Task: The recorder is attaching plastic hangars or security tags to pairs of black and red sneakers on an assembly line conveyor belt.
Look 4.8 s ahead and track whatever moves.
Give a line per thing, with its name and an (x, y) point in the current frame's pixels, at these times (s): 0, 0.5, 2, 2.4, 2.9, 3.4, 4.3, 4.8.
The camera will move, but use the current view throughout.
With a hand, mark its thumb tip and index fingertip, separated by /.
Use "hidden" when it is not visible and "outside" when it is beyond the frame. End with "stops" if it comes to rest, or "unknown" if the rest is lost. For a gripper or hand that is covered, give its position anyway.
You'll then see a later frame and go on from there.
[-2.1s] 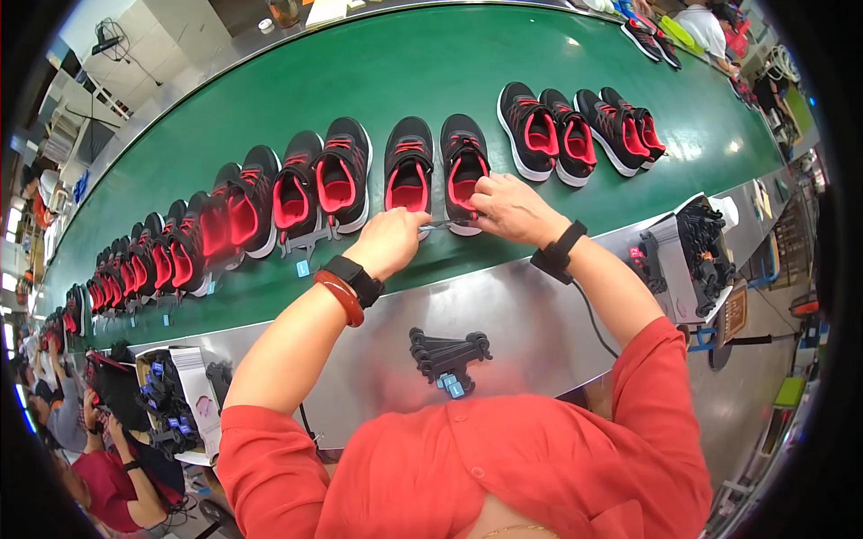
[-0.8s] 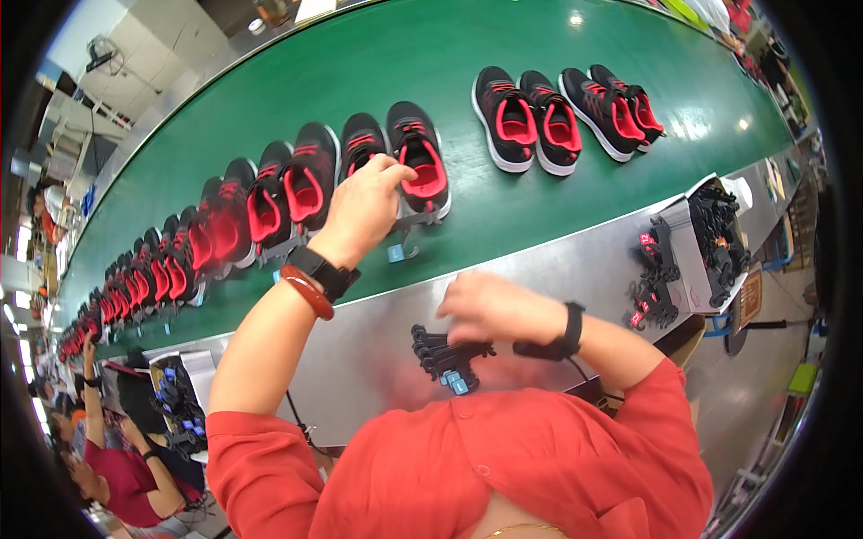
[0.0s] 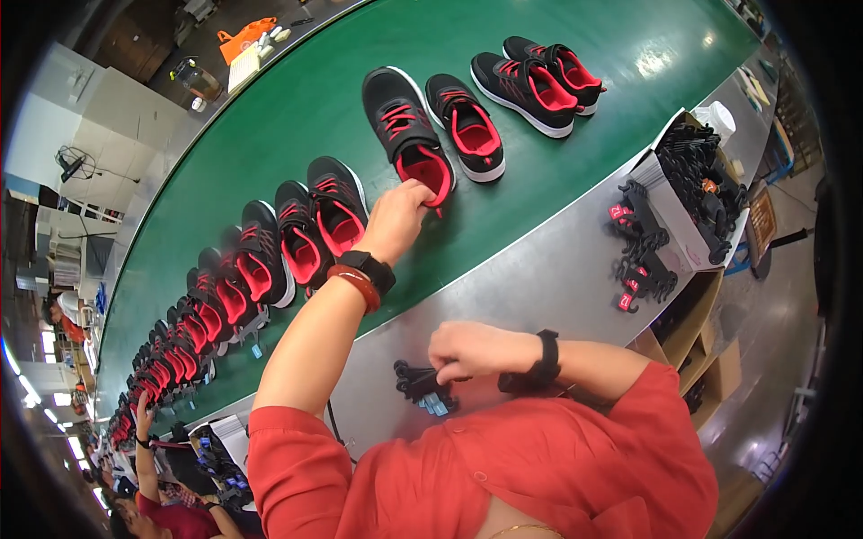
black and red sneaker: (407, 135) (388, 145) (380, 171) (372, 177) (370, 178) (362, 177) (299, 222) (299, 222)
black and red sneaker: (465, 127) (465, 127) (437, 140) (409, 162) (413, 165) (407, 170) (337, 213) (337, 213)
black and red sneaker: (522, 94) (522, 94) (522, 94) (522, 94) (501, 109) (459, 135) (451, 128) (423, 141)
black and red sneaker: (556, 75) (556, 75) (556, 75) (556, 75) (533, 83) (497, 115) (508, 118) (508, 118)
black plastic hanger with blue tag: (426, 379) (456, 224) (421, 215) (420, 230) (422, 228) (414, 232) (312, 297) (312, 297)
black plastic hanger with blue tag: hidden hidden hidden hidden hidden hidden (514, 218) (479, 220)
left hand: (426, 209)/(431, 197) (420, 212)/(423, 201) (408, 221)/(420, 208) (400, 242)/(406, 223) (395, 238)/(404, 226) (384, 245)/(403, 216) (466, 189)/(469, 183) (448, 202)/(449, 194)
right hand: (444, 380)/(446, 365) (470, 234)/(465, 219) (458, 199)/(461, 187) (460, 203)/(433, 181) (534, 152)/(535, 126) (490, 176)/(489, 150) (524, 224)/(517, 216) (496, 229)/(484, 209)

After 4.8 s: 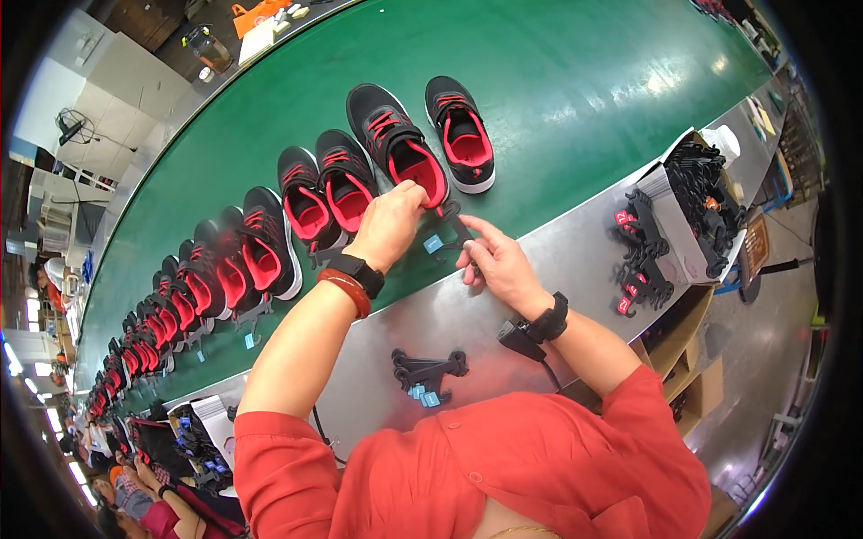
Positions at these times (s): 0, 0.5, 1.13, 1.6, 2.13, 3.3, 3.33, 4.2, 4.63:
black and red sneaker: (396, 143) (390, 155) (371, 171) (350, 180) (338, 192) (300, 219) stops
black and red sneaker: (460, 133) (460, 133) (436, 139) (411, 146) (396, 149) (358, 210) stops
black plastic hanger with blue tag: (452, 232) (408, 232) (416, 201) (402, 213) (375, 230) (341, 248) (341, 248) (332, 283) (316, 313)
left hand: (421, 209)/(423, 201) (400, 233)/(414, 207) (386, 221)/(396, 209) (378, 231)/(387, 219) (353, 249)/(363, 229) (332, 293)/(337, 288) (332, 294)/(337, 289) (328, 287)/(331, 283) (334, 293)/(340, 285)
right hand: (469, 244)/(459, 220) (430, 212)/(424, 214) (448, 200)/(451, 182) (437, 213)/(435, 198) (404, 206)/(406, 203) (423, 220)/(431, 228) (423, 220)/(431, 227) (442, 225)/(440, 218) (440, 227)/(439, 222)

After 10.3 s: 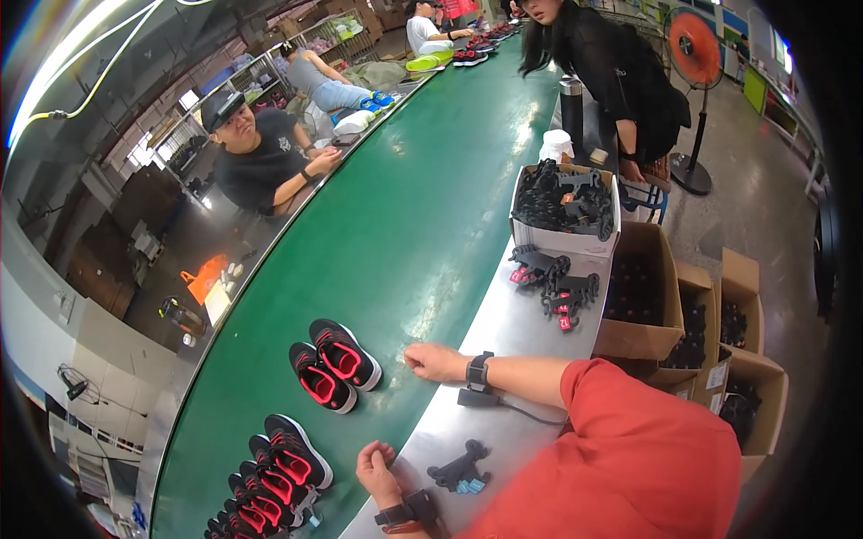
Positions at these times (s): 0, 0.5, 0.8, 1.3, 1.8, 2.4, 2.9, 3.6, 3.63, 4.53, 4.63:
black and red sneaker: (322, 377) (322, 377) (322, 377) (322, 377) (322, 377) (261, 424) (308, 410) (332, 408) (331, 407) (281, 452) (284, 449)
black plastic hanger with blue tag: hidden hidden hidden hidden hidden hidden hidden (454, 472) (455, 470) (367, 448) (370, 449)
right hand: (417, 367)/(414, 364) (415, 368)/(411, 366) (416, 369)/(412, 367) (414, 366)/(411, 365) (420, 367)/(418, 363) (422, 360)/(425, 355) (439, 456)/(423, 439) (458, 469)/(454, 458) (455, 469)/(454, 457) (394, 440)/(377, 436) (395, 440)/(377, 436)

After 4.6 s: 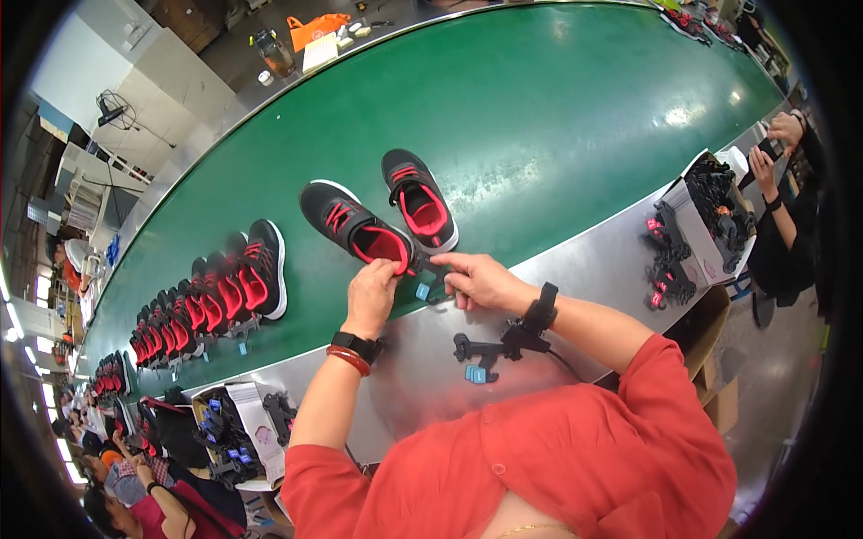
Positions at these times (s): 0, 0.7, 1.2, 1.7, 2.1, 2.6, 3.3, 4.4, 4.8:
black and red sneaker: (357, 228) (351, 227) (357, 232) (340, 242) (334, 245) (351, 231) (366, 263) stops
black and red sneaker: (419, 201) (419, 201) (400, 206) (392, 205) (385, 204) (396, 213) (448, 266) stops
black plastic hanger with blue tag: (429, 274) (435, 315) (395, 270) (343, 303) (341, 311) (389, 305) (418, 370) stops
left hand: (395, 276)/(397, 264) (376, 281)/(381, 269) (374, 276)/(381, 250) (375, 280)/(383, 265) (367, 281)/(377, 269) (373, 285)/(387, 263) (418, 300)/(431, 291) (408, 275)/(414, 270) (413, 276)/(419, 271)
right hand: (449, 277)/(432, 262) (428, 294)/(410, 285) (425, 245)/(405, 225) (419, 254)/(428, 234) (410, 257)/(416, 243) (422, 253)/(410, 231) (500, 222)/(500, 217) (507, 221)/(507, 212) (510, 219)/(510, 216)

